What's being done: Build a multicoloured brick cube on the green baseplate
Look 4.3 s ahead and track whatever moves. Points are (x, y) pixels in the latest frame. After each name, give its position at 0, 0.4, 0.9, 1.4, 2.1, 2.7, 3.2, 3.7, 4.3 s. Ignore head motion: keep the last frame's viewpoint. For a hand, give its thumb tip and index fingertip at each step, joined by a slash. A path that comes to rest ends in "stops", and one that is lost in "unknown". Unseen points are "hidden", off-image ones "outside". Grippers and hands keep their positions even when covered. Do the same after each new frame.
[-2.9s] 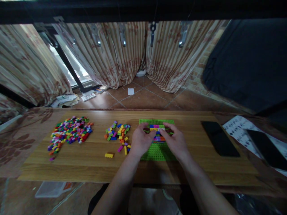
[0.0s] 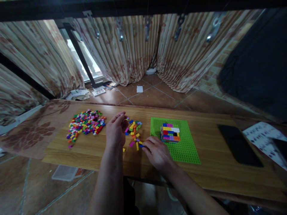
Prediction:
blue brick: (141, 146) (145, 144) (174, 132) (170, 133) stops
left hand: (127, 115)/(125, 114) (137, 117)/(135, 116) (153, 123)/(152, 124) (163, 131)/(161, 128) (166, 130)/(162, 125) (165, 134)/(162, 125) (166, 136)/(167, 128) (166, 136)/(167, 129) (166, 131)/(164, 127)
right hand: (144, 147)/(142, 149) (148, 146)/(146, 148) (177, 134)/(174, 132) (173, 134)/(171, 134) (178, 131)/(175, 132) (174, 136)/(173, 135) (174, 136)/(171, 135) (174, 135)/(171, 135) (173, 133)/(172, 134)

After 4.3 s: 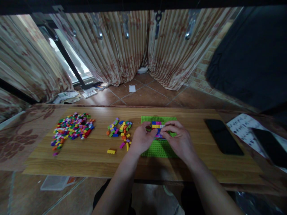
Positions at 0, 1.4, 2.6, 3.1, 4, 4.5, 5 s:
small orange brick: (108, 133) (108, 133) (108, 133) (108, 134) (132, 128) (152, 127) (159, 130)
left hand: (155, 130)/(154, 125) (155, 131)/(154, 128) (100, 134)/(103, 131) (108, 138)/(110, 136) (134, 131)/(135, 130) (152, 129)/(154, 126) (159, 130)/(159, 125)
right hand: (161, 131)/(161, 132) (160, 129)/(163, 121) (171, 122)/(169, 121) (170, 121)/(169, 122) (167, 125)/(164, 122) (158, 132)/(155, 127) (158, 132)/(154, 128)

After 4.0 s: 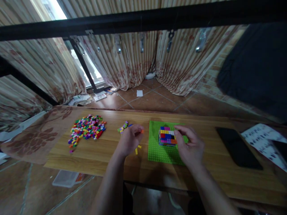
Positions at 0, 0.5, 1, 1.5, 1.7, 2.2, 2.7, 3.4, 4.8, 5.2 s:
small orange brick: (142, 131) (161, 132) (169, 135) (174, 135) (175, 135) (179, 134) (173, 136) hidden (172, 137) (172, 137)
left hand: (143, 134)/(145, 133) (162, 134)/(163, 131) (169, 135)/(168, 130) (161, 131)/(160, 128) (164, 133)/(161, 128) (166, 133)/(162, 128) (166, 133)/(162, 128) (171, 133)/(165, 127) (145, 122)/(142, 122) (128, 130)/(131, 129)
right hand: (177, 131)/(174, 128) (167, 137)/(164, 132) (168, 137)/(164, 133) (174, 137)/(172, 133) (175, 137)/(173, 133) (180, 136)/(176, 132) (174, 137)/(171, 134) (173, 138)/(171, 133) (184, 130)/(183, 129) (181, 130)/(181, 129)

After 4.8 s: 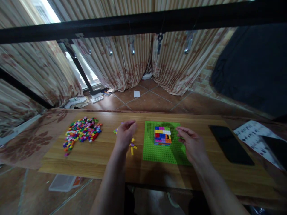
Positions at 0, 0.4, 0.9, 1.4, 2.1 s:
small orange brick: hidden hidden hidden (137, 126) (163, 134)
left hand: (139, 123)/(137, 123) (124, 132)/(127, 130) (128, 134)/(132, 131) (139, 129)/(140, 127) (165, 132)/(165, 128)
right hand: (178, 130)/(177, 128) (175, 130)/(175, 129) (174, 130)/(174, 129) (176, 128)/(175, 126) (165, 137)/(162, 132)

